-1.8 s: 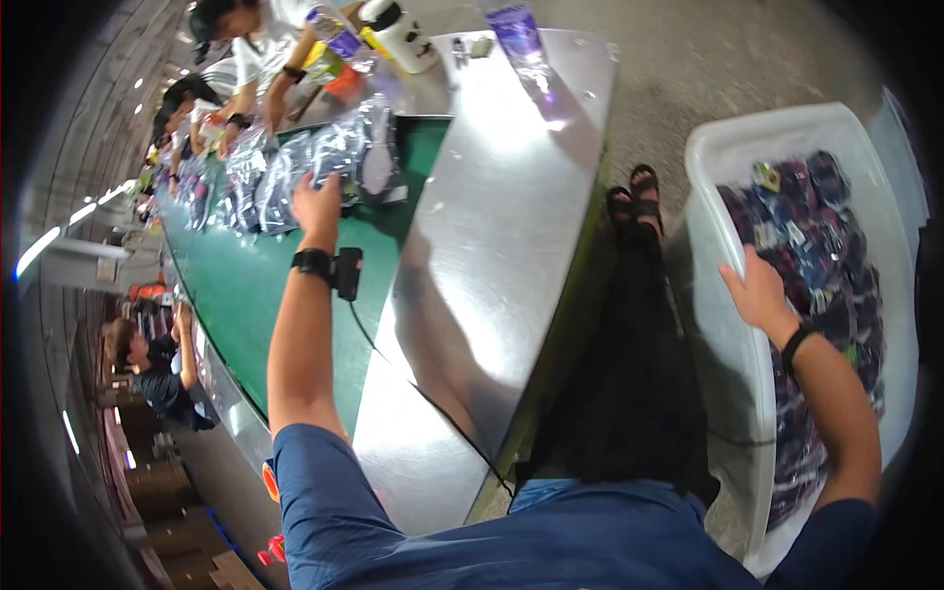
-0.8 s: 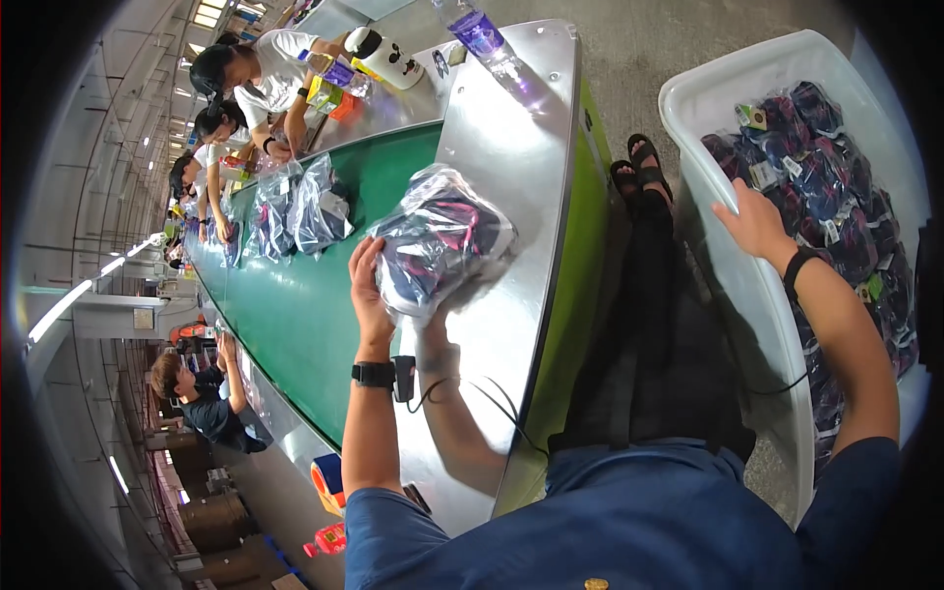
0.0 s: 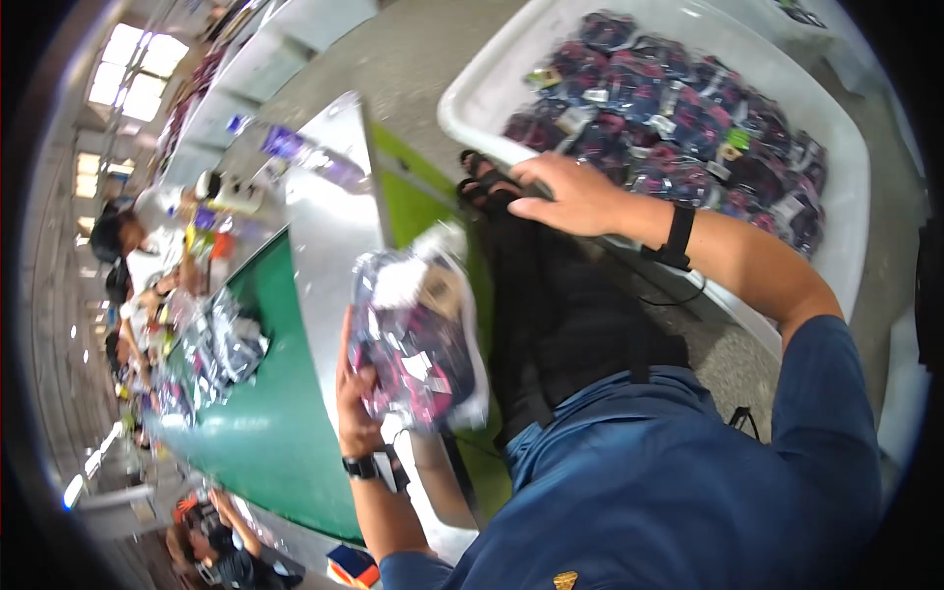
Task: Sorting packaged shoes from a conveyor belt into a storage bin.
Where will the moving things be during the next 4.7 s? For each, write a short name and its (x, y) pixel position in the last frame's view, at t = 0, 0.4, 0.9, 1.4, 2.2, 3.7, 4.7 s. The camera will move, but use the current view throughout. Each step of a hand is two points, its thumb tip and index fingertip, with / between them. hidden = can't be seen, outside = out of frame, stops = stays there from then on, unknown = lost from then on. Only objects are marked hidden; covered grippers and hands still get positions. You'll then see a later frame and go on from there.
bagged pair of navy and pink shoes: (416, 336) (557, 378) (569, 353) (610, 140) (592, 131) stops
bagged pair of navy and pink shoes: (230, 342) (230, 342) (230, 342) (230, 342) (230, 342) (299, 335) (384, 328)
left hand: (371, 369)/(362, 314) (482, 363)/(469, 283) (492, 337)/(503, 308) (461, 323)/(475, 304) (461, 322)/(471, 303) (303, 376)/(282, 367) (351, 382)/(350, 342)
right hand: (520, 210)/(519, 185) (568, 291)/(549, 282) (586, 312)/(571, 293) (654, 181)/(634, 204) (565, 179)/(565, 161) (573, 206)/(552, 145) (550, 196)/(551, 158)

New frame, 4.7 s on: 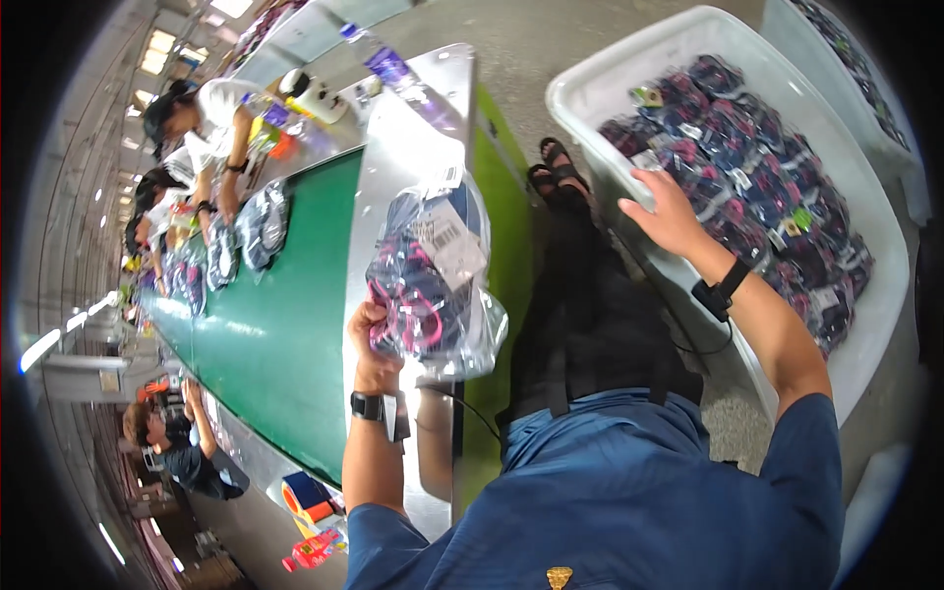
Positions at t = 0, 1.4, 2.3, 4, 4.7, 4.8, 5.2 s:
bagged pair of navy and pink shoes: (429, 276) (659, 279) (635, 128) stops
bagged pair of navy and pink shoes: (264, 226) (264, 226) (264, 226) (279, 216) (294, 221) (315, 211) (348, 244)
left hand: (379, 317)/(391, 279) (530, 294)/(536, 265) (539, 289)/(553, 275) (288, 227)/(274, 232) (318, 245)/(283, 250) (337, 247)/(296, 244) (322, 265)/(320, 270)
right hand: (624, 205)/(634, 171) (703, 205)/(684, 210) (649, 192)/(656, 178) (650, 216)/(654, 174) (635, 222)/(652, 174) (657, 214)/(658, 169) (651, 212)/(656, 167)

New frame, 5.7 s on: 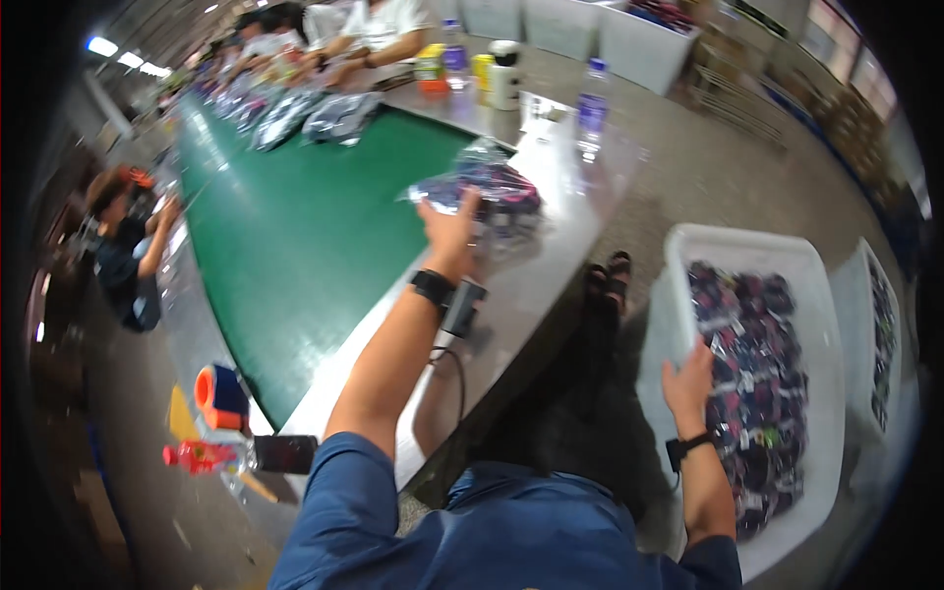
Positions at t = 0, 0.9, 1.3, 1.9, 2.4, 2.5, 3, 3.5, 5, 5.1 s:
bagged pair of navy and pink shoes: (484, 199) (636, 334) (698, 401) (795, 496) (795, 496) (795, 496) hidden hidden hidden hidden
left hand: (476, 193)/(429, 199) (593, 316)/(607, 312) (653, 409)/(658, 361) (633, 393)/(638, 368) (635, 409)/(647, 387) (644, 419)/(655, 394) (650, 423)/(661, 398) (647, 423)/(658, 398) (641, 432)/(657, 405) (641, 432)/(657, 405)
right hand: (670, 364)/(703, 337) (605, 421)/(645, 359) (701, 461)/(743, 429) (738, 439)/(766, 423) (674, 376)/(702, 353) (682, 378)/(709, 355) (688, 380)/(714, 355) stops

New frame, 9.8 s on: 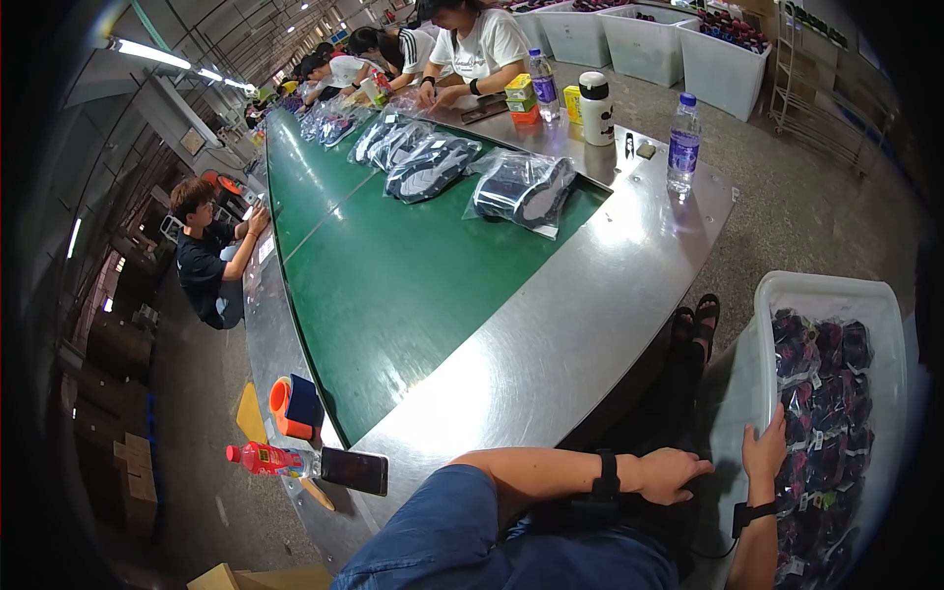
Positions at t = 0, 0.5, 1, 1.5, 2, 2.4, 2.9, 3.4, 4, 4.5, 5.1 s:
bagged pair of navy and pink shoes with green tag: (522, 189) (522, 189) (522, 189) (532, 200) (528, 196) (549, 284) (602, 309) (683, 422) (862, 513) (851, 509) (851, 509)
left hand: (684, 497)/(712, 466) (702, 500)/(723, 481) (579, 237)/(588, 232) (506, 179)/(488, 176) (517, 228)/(501, 210) (492, 269)/(494, 255) (578, 314)/(554, 274) (662, 423)/(656, 366) (646, 416)/(659, 404) (643, 417)/(654, 408) (644, 431)/(656, 416)
right hand: (754, 430)/(784, 402) (749, 433)/(780, 405) (744, 432)/(777, 406) (747, 438)/(780, 412) (745, 433)/(776, 406) (748, 428)/(779, 405) (750, 414)/(778, 391) (727, 439)/(712, 419) unknown

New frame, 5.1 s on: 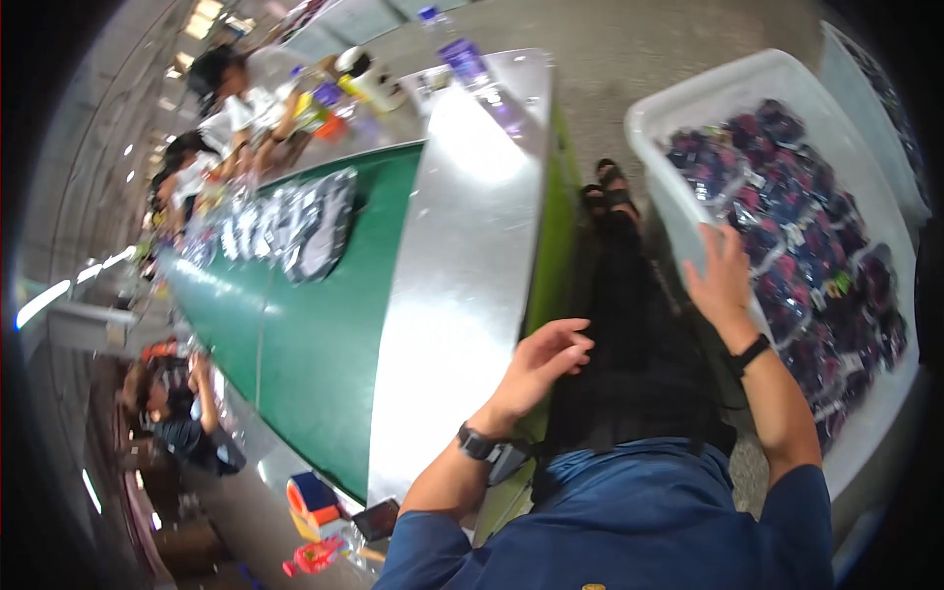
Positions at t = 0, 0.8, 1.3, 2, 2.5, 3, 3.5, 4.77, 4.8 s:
bagged pair of navy and pink shoes: (317, 226) (317, 226) (335, 222) (361, 273) (388, 268) (593, 266) (581, 272) (664, 341) (663, 339)
left hand: (578, 348)/(586, 324) (407, 239)/(404, 219) (364, 246)/(326, 232) (312, 292)/(346, 273) (323, 305)/(358, 268) (512, 328)/(565, 272) (484, 354)/(560, 284) (708, 360)/(745, 348) (706, 360)/(743, 348)
right hand: (694, 263)/(707, 224) (696, 264)/(710, 223) (691, 266)/(707, 222) (689, 262)/(705, 219) (691, 256)/(710, 224) (632, 335)/(678, 233) (615, 366)/(670, 247) (642, 380)/(669, 286) (642, 377)/(668, 286)

